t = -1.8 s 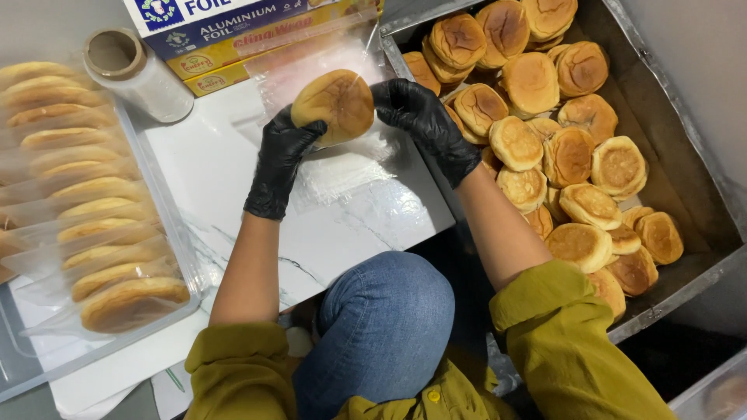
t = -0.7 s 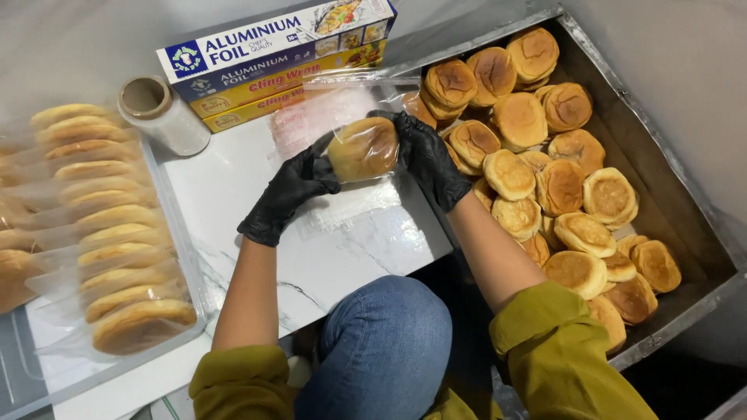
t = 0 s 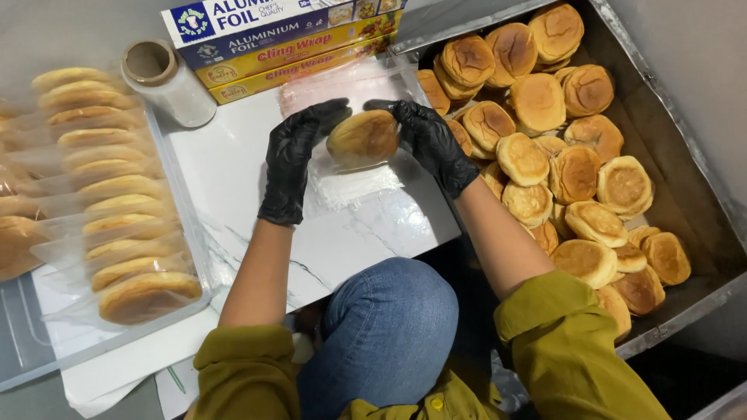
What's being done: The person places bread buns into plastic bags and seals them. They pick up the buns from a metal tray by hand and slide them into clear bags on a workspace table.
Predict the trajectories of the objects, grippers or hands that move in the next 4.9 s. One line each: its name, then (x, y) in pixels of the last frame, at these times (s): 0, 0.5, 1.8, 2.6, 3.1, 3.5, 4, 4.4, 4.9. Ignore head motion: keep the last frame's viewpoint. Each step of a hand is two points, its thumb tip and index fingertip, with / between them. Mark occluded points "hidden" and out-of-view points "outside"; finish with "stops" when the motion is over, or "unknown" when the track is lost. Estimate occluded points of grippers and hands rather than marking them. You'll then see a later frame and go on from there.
golden brown bun: (363, 139) (361, 146) (358, 146) (340, 143) (354, 114) (352, 124) (352, 134) (355, 139) (365, 147)
clear zip bag: (361, 131) (356, 141) (358, 139) (342, 135) (356, 113) (354, 119) (355, 130) (357, 133) (365, 144)
left hand: (341, 112)/(344, 98) (324, 109)/(319, 105) (337, 105)/(344, 106) (309, 130)/(316, 113) (313, 115)/(327, 111) (306, 110)/(314, 113) (307, 119)/(308, 117) (305, 122)/(314, 122) (352, 128)/(323, 103)
right hand: (373, 90)/(371, 105) (374, 100)/(372, 114) (373, 102)/(373, 97) (383, 108)/(379, 101) (400, 102)/(392, 98) (398, 100)/(397, 98) (396, 109)/(413, 106) (403, 115)/(409, 81) (402, 124)/(401, 87)

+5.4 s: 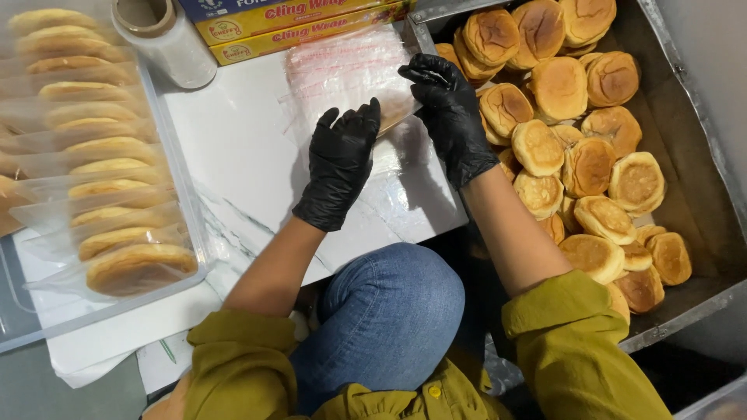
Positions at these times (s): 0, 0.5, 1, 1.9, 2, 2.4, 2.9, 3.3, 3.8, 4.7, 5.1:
golden brown bun: (388, 117) (364, 101) (369, 108) (377, 111) (379, 109) (402, 90) (415, 74) (417, 72) (411, 77) (382, 103) (357, 121)
clear zip bag: (383, 111) (365, 88) (370, 95) (379, 98) (382, 96) (405, 81) (415, 68) (416, 68) (415, 70) (380, 98) (359, 120)
left hand: (353, 131)/(375, 103) (359, 108)/(352, 103) (377, 117)/(361, 106) (380, 122)/(367, 111) (379, 122)/(366, 111) (361, 122)/(353, 86) (382, 112)/(362, 93) (377, 121)/(359, 110) (358, 99)/(348, 71) (384, 119)/(363, 92) (342, 136)/(336, 118)
right hand: (415, 91)/(415, 59) (415, 75)/(407, 52) (367, 108)/(378, 93) (365, 111)/(366, 91) (374, 102)/(376, 84) (402, 86)/(396, 63) (420, 74)/(412, 55) (424, 73)/(419, 52) (414, 79)/(412, 54) (389, 88)/(381, 73) (449, 52)/(410, 56)

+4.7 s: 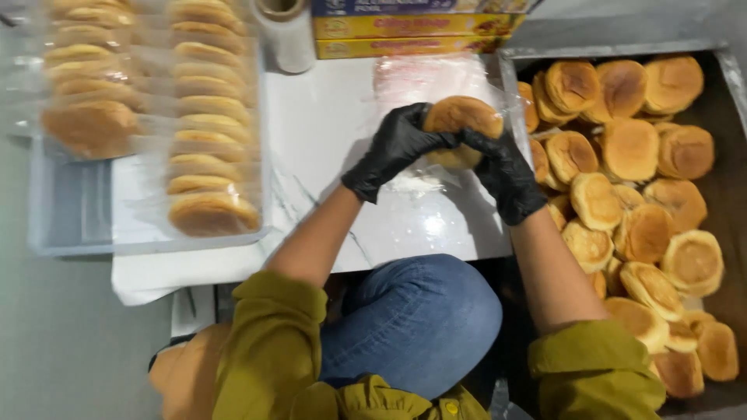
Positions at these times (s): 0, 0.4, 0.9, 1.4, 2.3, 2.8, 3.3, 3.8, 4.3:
golden brown bun: (462, 128) (439, 138) (72, 117) (109, 146) (117, 136) (105, 139) (107, 136) (109, 124) (105, 122)
clear zip bag: (462, 124) (441, 139) (65, 116) (101, 146) (114, 135) (95, 141) (100, 136) (104, 124) (98, 122)
left hand: (461, 143)/(448, 115) (423, 148)/(422, 131) (59, 130)/(36, 108) (86, 164)/(88, 150) (106, 146)/(86, 100) (99, 170)/(100, 178) (139, 164)/(126, 173) (128, 140)/(119, 144) (130, 153)/(113, 153)
right hand: (475, 117)/(469, 102) (538, 98)/(498, 94) (549, 93)/(512, 90) (546, 94)/(510, 93) (549, 96)/(511, 93) (545, 99)/(508, 94) (543, 98)/(502, 92) stops

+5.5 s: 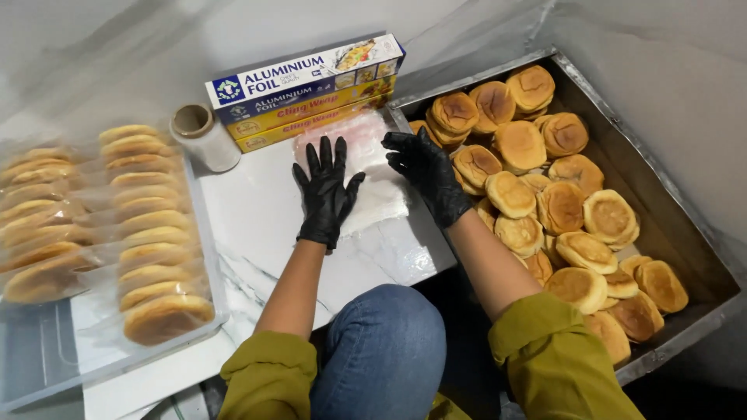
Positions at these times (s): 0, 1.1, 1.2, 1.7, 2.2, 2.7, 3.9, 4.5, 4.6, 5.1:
clear zip bag: (364, 177) (368, 180) (364, 172) (370, 179) (375, 180) (374, 174) (356, 152) (368, 182) (369, 184) (377, 196)
left hand: (360, 176)/(341, 140) (373, 168)/(359, 148) (366, 159)/(328, 134) (360, 173)/(346, 153) (356, 161)/(355, 157) (351, 163)/(350, 159) (398, 188)/(380, 154) (359, 174)/(348, 151) (363, 177)/(352, 152) (361, 170)/(357, 169)
right hand: (423, 127)/(392, 134) (382, 156)/(387, 148) (384, 156)/(388, 150) (381, 145)/(388, 142) (389, 147)/(396, 147) (386, 148)/(397, 148) (389, 141)/(386, 130) (388, 148)/(392, 151) (386, 149)/(390, 147) (391, 149)/(396, 139)

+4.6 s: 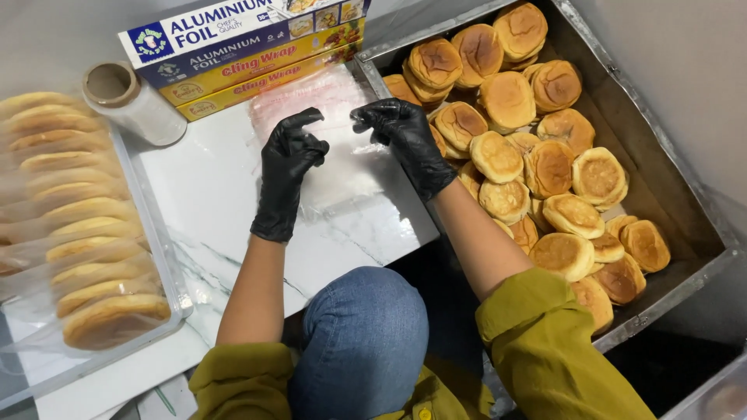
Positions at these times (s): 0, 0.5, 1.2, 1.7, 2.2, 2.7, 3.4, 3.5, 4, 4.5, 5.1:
clear zip bag: (338, 152) (348, 166) (342, 158) (354, 154) (354, 167) (363, 172) (350, 168) (349, 171) (350, 168) (356, 176) (353, 195)
left hand: (329, 146)/(315, 115) (327, 137)/(323, 136) (311, 129)/(304, 115) (328, 141)/(328, 140) (334, 164)/(329, 141) (335, 176)/(337, 142) (318, 145)/(320, 121) (317, 143)/(321, 124) (323, 143)/(327, 145) (334, 155)/(335, 152) (334, 160)/(336, 154)
right hand: (353, 112)/(359, 109) (359, 112)/(365, 98) (364, 109)/(366, 106) (377, 98)/(377, 93) (381, 101)/(377, 109) (384, 95)/(384, 107) (372, 103)/(369, 111) (372, 102)/(368, 112) (370, 101)/(367, 107) (381, 94)/(378, 88) (475, 174)/(502, 124)

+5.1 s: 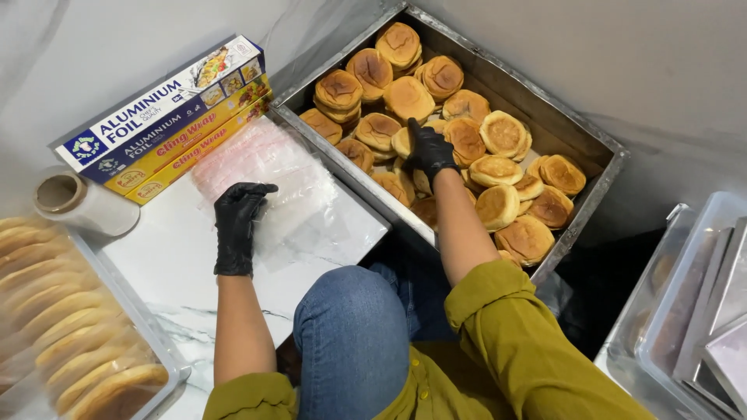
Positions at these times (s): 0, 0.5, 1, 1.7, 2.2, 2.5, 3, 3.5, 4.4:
clear zip bag: (298, 210) (295, 209) (294, 208) (293, 198) (293, 197) (294, 194) (291, 190) (286, 198) (276, 199)
pale golden bun: (409, 142) (422, 114) (426, 103) (405, 101) (390, 90) (385, 105) (309, 89) (256, 122) (258, 154)
left hand: (271, 186)/(271, 181) (271, 186)/(271, 181) (270, 185)/(270, 180) (258, 179)/(259, 176) (261, 178)/(262, 176) (263, 177)/(265, 174) (260, 178)/(264, 172) (251, 178)/(261, 182) (242, 180)/(263, 189)
right hand: (405, 164)/(411, 116) (432, 102)/(439, 102) (440, 107)/(441, 104) (416, 98)/(414, 95) (401, 103)/(403, 94) (395, 108)/(396, 100) (313, 78)/(318, 78) (271, 117)/(279, 115) (278, 141)/(260, 129)

